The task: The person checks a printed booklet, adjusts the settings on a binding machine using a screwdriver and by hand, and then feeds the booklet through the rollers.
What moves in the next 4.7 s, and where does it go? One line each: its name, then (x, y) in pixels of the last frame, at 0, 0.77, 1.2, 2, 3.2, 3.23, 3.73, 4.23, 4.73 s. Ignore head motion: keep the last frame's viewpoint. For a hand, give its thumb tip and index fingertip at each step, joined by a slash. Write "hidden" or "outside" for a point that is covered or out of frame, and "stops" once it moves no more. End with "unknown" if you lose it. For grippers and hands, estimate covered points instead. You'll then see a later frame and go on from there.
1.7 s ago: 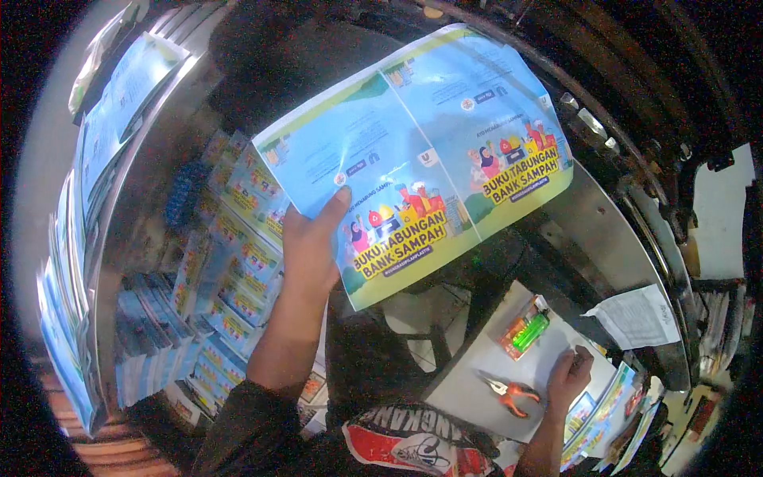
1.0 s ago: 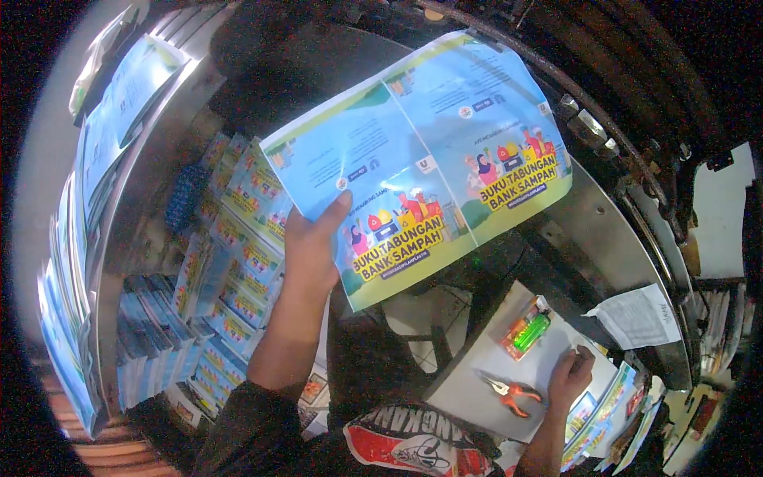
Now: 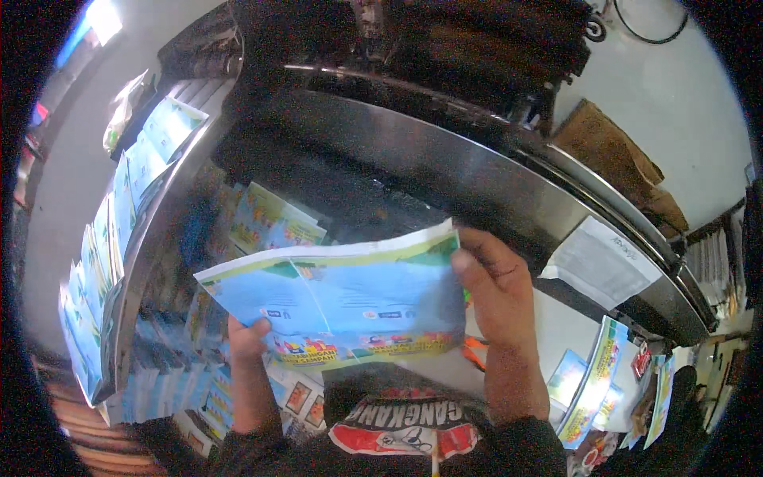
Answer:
blue and green printed booklet: (334, 301) (334, 304) (327, 309) (324, 313) (304, 350) (301, 346) (314, 313) (281, 300) (329, 246)
left hand: (268, 322)/(260, 287) (239, 331)/(233, 323) (238, 333)/(226, 327) (236, 333)/(231, 325) (216, 315)/(221, 306) (219, 310)/(224, 304) (244, 302)/(250, 303) (220, 284)/(222, 264) (281, 176)/(280, 149)
right hand: (452, 260)/(445, 235) (481, 363)/(490, 359) (472, 380)/(481, 372) (465, 375)/(475, 371) outside unknown

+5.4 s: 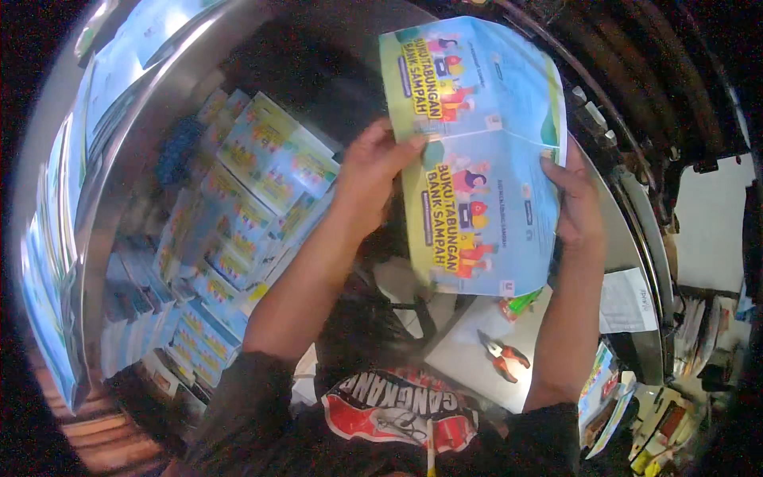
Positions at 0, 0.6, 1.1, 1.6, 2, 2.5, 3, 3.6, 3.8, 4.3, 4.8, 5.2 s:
blue and green printed booklet: (479, 149) (481, 141) (498, 147) (496, 128) (511, 132) (514, 130) (514, 130) (514, 134) (513, 132) (512, 129) (508, 137) (509, 136)
left hand: (419, 143)/(425, 130) (410, 103)/(413, 90) (434, 113)/(423, 101) (452, 106)/(441, 91) (472, 114)/(472, 104) (481, 120)/(481, 108) (475, 118)/(476, 108) (479, 122)/(480, 112) (480, 121)/(480, 112) (476, 121)/(475, 111) (477, 129)/(472, 116) (478, 129)/(474, 115)
right hand: (544, 160)/(541, 125) (555, 139)/(545, 106) (574, 136)/(569, 111) (572, 131)/(572, 112) (600, 173)/(597, 161) (581, 209)/(568, 192) (562, 206)/(562, 183) (559, 212)/(563, 188) (561, 210)/(563, 187) (560, 207)/(561, 182) (554, 217)/(554, 192) (556, 216)/(557, 191)

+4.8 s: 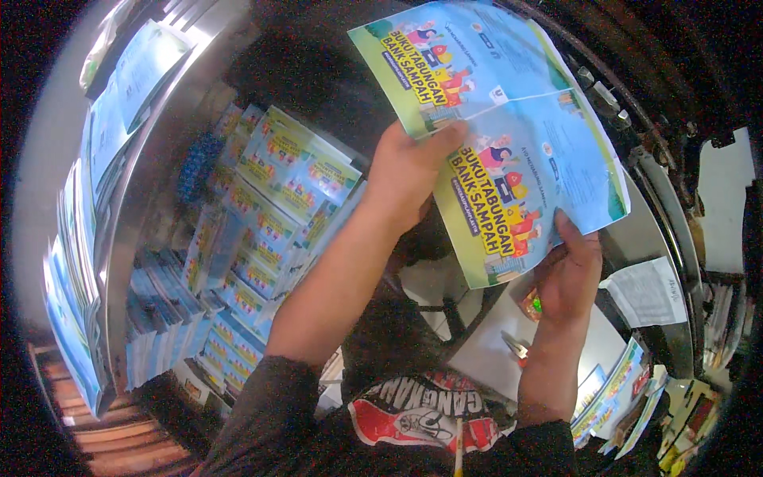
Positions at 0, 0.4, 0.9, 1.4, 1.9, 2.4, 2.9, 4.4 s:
blue and green printed booklet: (503, 129) (503, 129) (503, 124) (501, 130) (501, 130) (501, 130) (499, 136) (504, 354)
left hand: (465, 126)/(460, 111) (466, 126)/(462, 110) (464, 126)/(462, 112) (459, 133)/(453, 119) (460, 133)/(458, 120) (456, 136)/(452, 125) (461, 142)/(456, 130) (438, 317)/(450, 276)
right hand: (564, 214)/(564, 184) (566, 213)/(567, 183) (567, 210)/(567, 179) (559, 216)/(557, 188) (560, 217)/(559, 187) (559, 218)/(559, 191) (555, 226)/(555, 196) (566, 382)/(582, 342)

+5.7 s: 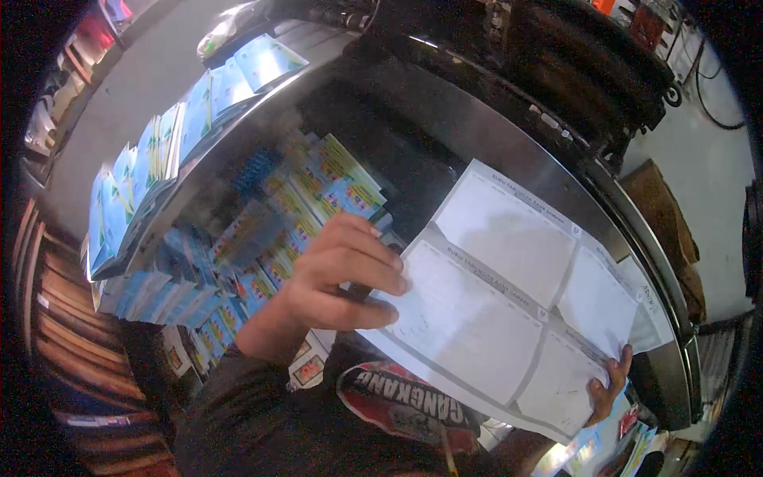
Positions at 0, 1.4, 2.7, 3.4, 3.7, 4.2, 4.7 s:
blue and green printed booklet: (522, 304) (592, 405) (643, 259) stops
green-handled screwdriver: hidden outside (678, 83) (642, 147) (492, 22) (493, 9) (491, 1)
left hand: (390, 313)/(384, 315) (418, 189)/(418, 177) (446, 129)/(437, 120) (404, 137)/(410, 149) (492, 10)/(512, 26) (508, 7)/(524, 28) (511, 5)/(519, 26)
right hand: (576, 384)/(590, 382) (622, 394)/(640, 373) (681, 113)/(674, 117) (644, 203)/(638, 199) (491, 58)/(495, 70) (479, 23)/(507, 40) (482, 15)/(502, 34)

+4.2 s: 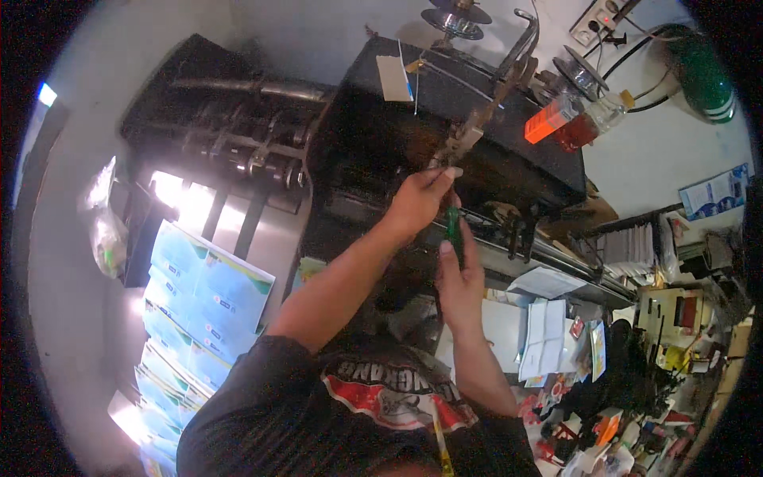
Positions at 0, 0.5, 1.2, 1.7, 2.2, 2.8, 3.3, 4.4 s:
green-handled screwdriver: (453, 216) (453, 211) (450, 204) (446, 209) (476, 191) (462, 178) stops
left hand: (452, 172)/(460, 177) (456, 174)/(456, 176) (447, 162)/(460, 177) (459, 162)/(456, 174) (443, 172)/(447, 165) (372, 210)/(376, 198) (372, 220)/(378, 211) (375, 219)/(380, 210)
right hand: (447, 246)/(457, 224) (453, 245)/(455, 225) (443, 217)/(438, 236) (440, 244)/(456, 215) (491, 228)/(494, 196) (485, 215)/(483, 182) (487, 218)/(485, 185) (481, 216)/(482, 184)

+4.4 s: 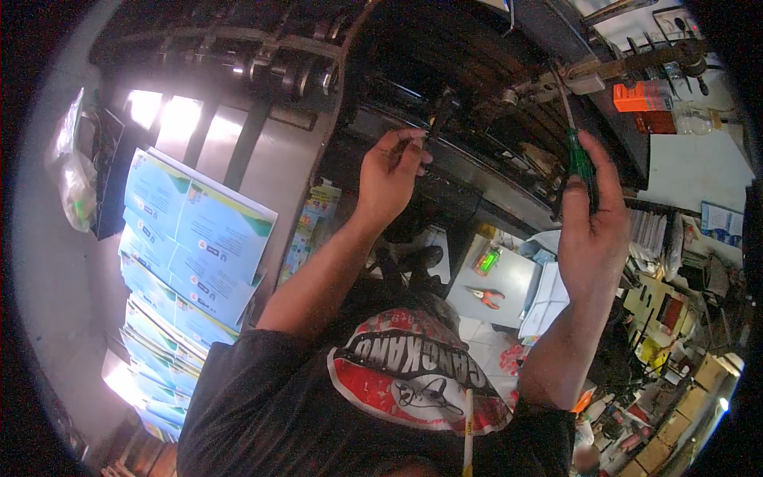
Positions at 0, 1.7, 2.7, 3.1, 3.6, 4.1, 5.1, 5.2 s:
blue and green printed booklet: (544, 301) (544, 301) (544, 301) (544, 301) (544, 301) (550, 296) (491, 329) (481, 327)
green-handled screwdriver: (573, 137) (532, 163) (576, 38) (595, 41) hidden hidden hidden hidden
left hand: (417, 146)/(424, 135) (527, 132)/(531, 125) (468, 186)/(463, 168) (387, 206)/(384, 195) (317, 295)/(312, 295) (329, 261)/(323, 263) (470, 308)/(474, 269) (451, 301)/(454, 271)
right hand: (578, 187)/(583, 145) (517, 216)/(546, 179) (584, 60)/(583, 38) (599, 60)/(620, 44) (560, 308)/(574, 305) (561, 302)/(567, 298) (519, 340)/(516, 340) (511, 337)/(507, 334)

